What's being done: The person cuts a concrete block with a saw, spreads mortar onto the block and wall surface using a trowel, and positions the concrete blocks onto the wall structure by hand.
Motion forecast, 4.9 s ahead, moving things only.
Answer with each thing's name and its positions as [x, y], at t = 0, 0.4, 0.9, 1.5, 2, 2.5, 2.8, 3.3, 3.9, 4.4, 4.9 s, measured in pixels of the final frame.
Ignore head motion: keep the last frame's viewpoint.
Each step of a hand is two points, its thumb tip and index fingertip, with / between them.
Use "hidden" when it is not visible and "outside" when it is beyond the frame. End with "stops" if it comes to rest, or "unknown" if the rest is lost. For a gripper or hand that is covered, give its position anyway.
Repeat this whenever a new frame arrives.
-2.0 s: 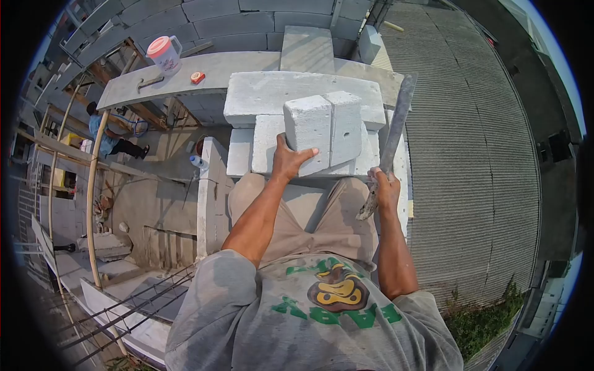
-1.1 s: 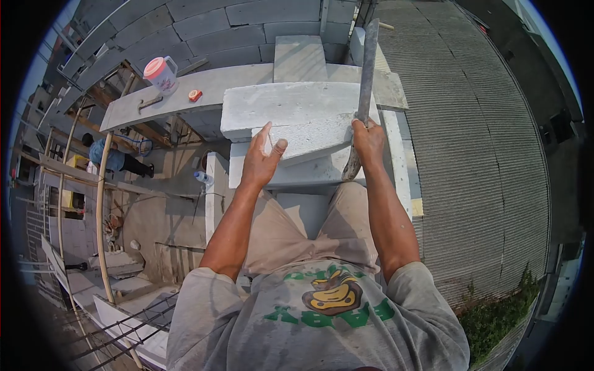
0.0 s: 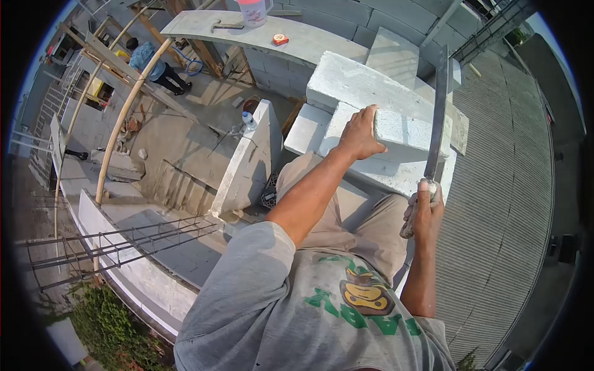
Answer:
white concrete block: [407, 135] [401, 132] [403, 133] [402, 133] [402, 132] [402, 132] [402, 131] [400, 130] [392, 141] [372, 147] [370, 146]
long steel machete: [435, 139] [425, 137] [484, 137] [517, 155] [462, 133] [413, 137] [434, 135] [412, 142] [460, 154] [394, 159] [387, 152]
left hand: [384, 150]/[373, 106] [380, 151]/[374, 108] [379, 150]/[373, 108] [381, 150]/[373, 107] [381, 150]/[373, 108] [381, 149]/[373, 107] [380, 149]/[374, 107] [379, 149]/[371, 108] [387, 132]/[374, 129] [367, 134]/[349, 134] [366, 131]/[342, 132]
right hand: [423, 183]/[419, 188] [413, 180]/[416, 187] [451, 183]/[458, 178] [465, 192]/[472, 182] [440, 179]/[444, 177] [396, 184]/[403, 189] [416, 174]/[418, 174] [400, 183]/[402, 191] [429, 198]/[426, 198] [376, 199]/[384, 201] [374, 191]/[383, 192]

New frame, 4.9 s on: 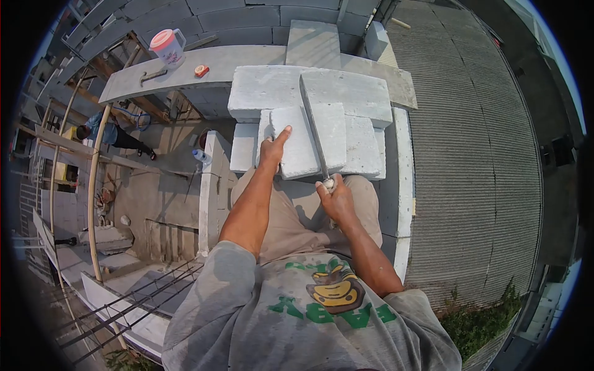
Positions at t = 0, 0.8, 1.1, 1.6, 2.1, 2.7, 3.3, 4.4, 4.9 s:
white concrete block: [303, 141] [305, 140] [305, 140] [305, 141] [307, 137] [292, 142] [280, 147] [353, 160] [455, 232]
long steel machete: [316, 141] [319, 135] [437, 107] [347, 117] [320, 140] [315, 162] [337, 118] [351, 118] [351, 118]
left hand: [290, 129]/[274, 138] [292, 127]/[276, 134] [291, 129]/[276, 134] [292, 126]/[277, 132] [297, 127]/[275, 134] [291, 128]/[268, 136] [266, 132]/[277, 135] [330, 139]/[337, 146] [406, 205]/[361, 190]
right hand: [317, 183]/[329, 181] [318, 183]/[330, 181] [363, 163]/[376, 157] [336, 168]/[344, 167] [318, 184]/[330, 184] [318, 194]/[329, 193] [339, 165]/[349, 166] [368, 190]/[374, 186] [443, 255]/[461, 255]

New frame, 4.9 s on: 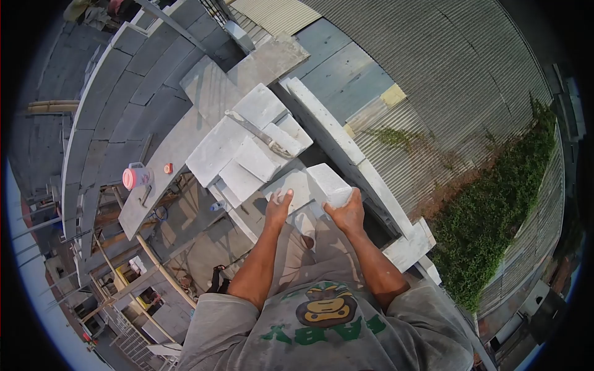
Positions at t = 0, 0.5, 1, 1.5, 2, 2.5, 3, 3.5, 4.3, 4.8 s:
white concrete block: [329, 185] [341, 228] [343, 245] [364, 251] [366, 247] [359, 238] [370, 233] [388, 268] [420, 313] [442, 330]
mortar trowel: hidden [360, 268] [360, 268] [359, 266] [361, 267] [362, 262] [364, 268] [365, 292] [410, 316] [418, 347]
left hand: [291, 192]/[278, 191] [329, 254]/[349, 212] [344, 257]/[350, 230] [370, 256]/[365, 240] [379, 245]/[368, 236] [372, 237]/[361, 226] [383, 230]/[373, 221] [402, 264]/[391, 264] [441, 309]/[427, 308] [467, 323]/[456, 323]
right hand: [324, 204]/[346, 192] [344, 250]/[355, 219] [364, 296]/[363, 299] [354, 263]/[352, 264] [351, 274]/[349, 275] [350, 270]/[352, 269] [349, 271]/[348, 270] [353, 292]/[350, 292] [387, 327]/[389, 333] [399, 354]/[399, 360]

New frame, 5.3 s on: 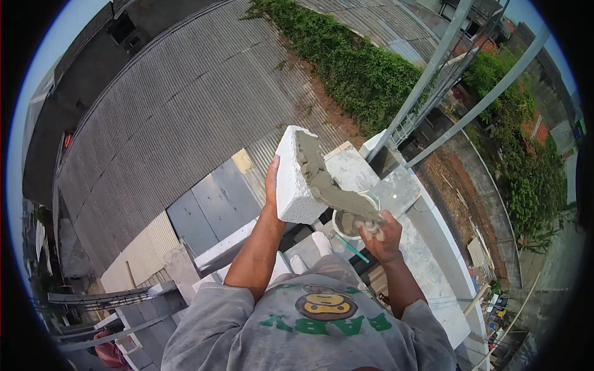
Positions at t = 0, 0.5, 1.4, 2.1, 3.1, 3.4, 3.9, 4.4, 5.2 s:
white concrete block: [300, 175] [231, 233] [212, 278] [201, 248] [204, 259] [201, 261] [200, 268] [201, 269] [207, 275]
mortar trowel: [351, 201] [243, 218] [214, 224] [218, 244] [209, 235] [207, 257] [208, 273] [202, 255] [218, 249]
left hand: [277, 157]/[300, 149] [203, 227]/[220, 211] [189, 280]/[198, 260] [193, 263]/[199, 245] [197, 278]/[200, 260] [194, 279]/[199, 261] [193, 287]/[197, 269] [191, 283]/[194, 264] [194, 285]/[199, 266]
right hand: [361, 225]/[370, 219] [278, 233]/[282, 224] [243, 253]/[247, 246] [236, 249]/[225, 239] [238, 252]/[246, 246] [226, 265]/[243, 268] [230, 280]/[246, 282] [222, 261]/[238, 261] [246, 250]/[251, 240]

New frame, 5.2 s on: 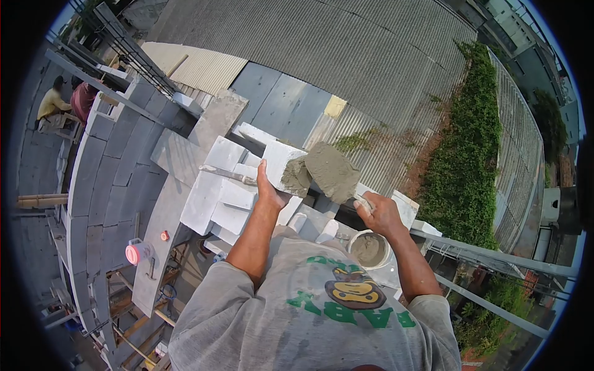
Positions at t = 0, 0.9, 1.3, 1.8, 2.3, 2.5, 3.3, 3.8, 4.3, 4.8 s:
white concrete block: [285, 169] [283, 182] [286, 192] [280, 198] [284, 180] [283, 187] [282, 188] [258, 173] [261, 198] [263, 209]
mortar trowel: [334, 174] [316, 158] [305, 179] [333, 149] [292, 196] [320, 204] [296, 166] [319, 151] [282, 163] [326, 172]
left hand: [264, 160]/[286, 154] [266, 160]/[290, 153] [271, 164]/[294, 160] [264, 168]/[291, 162] [267, 159]/[291, 155] [265, 165]/[288, 159] [278, 166]/[293, 158] [250, 160]/[271, 156] [251, 171]/[272, 169] [249, 179]/[276, 177]
right hand: [356, 207]/[365, 204] [342, 188]/[351, 198] [340, 198]/[352, 193] [359, 172]/[371, 175] [324, 214]/[336, 212] [348, 219]/[358, 217] [324, 206]/[325, 186] [338, 211]/[342, 195] [327, 179]/[343, 169] [358, 190]/[366, 181]

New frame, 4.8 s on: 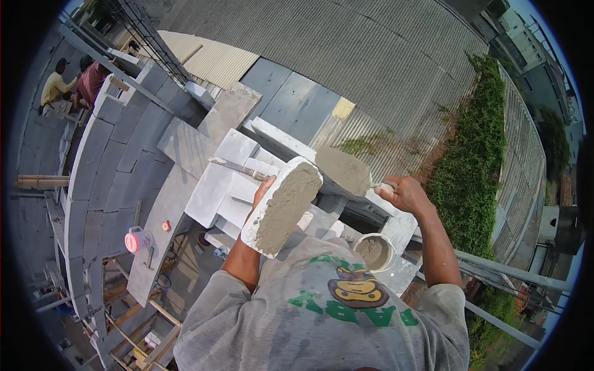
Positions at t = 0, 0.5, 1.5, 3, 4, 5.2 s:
white concrete block: [282, 206] [291, 181] [319, 213] [330, 168] [264, 116] [246, 118]
mortar trowel: [347, 173] [369, 248] [375, 246] hidden hidden hidden
left hand: [271, 174]/[297, 174] [281, 158]/[294, 160] [318, 195]/[312, 203] [246, 214]/[234, 218] [215, 176]/[204, 182] [215, 177]/[204, 182]
right hand: [378, 193]/[385, 185] [358, 259]/[360, 261] [369, 247]/[371, 250] [347, 161]/[351, 154] [269, 112]/[280, 106] [244, 120]/[250, 109]

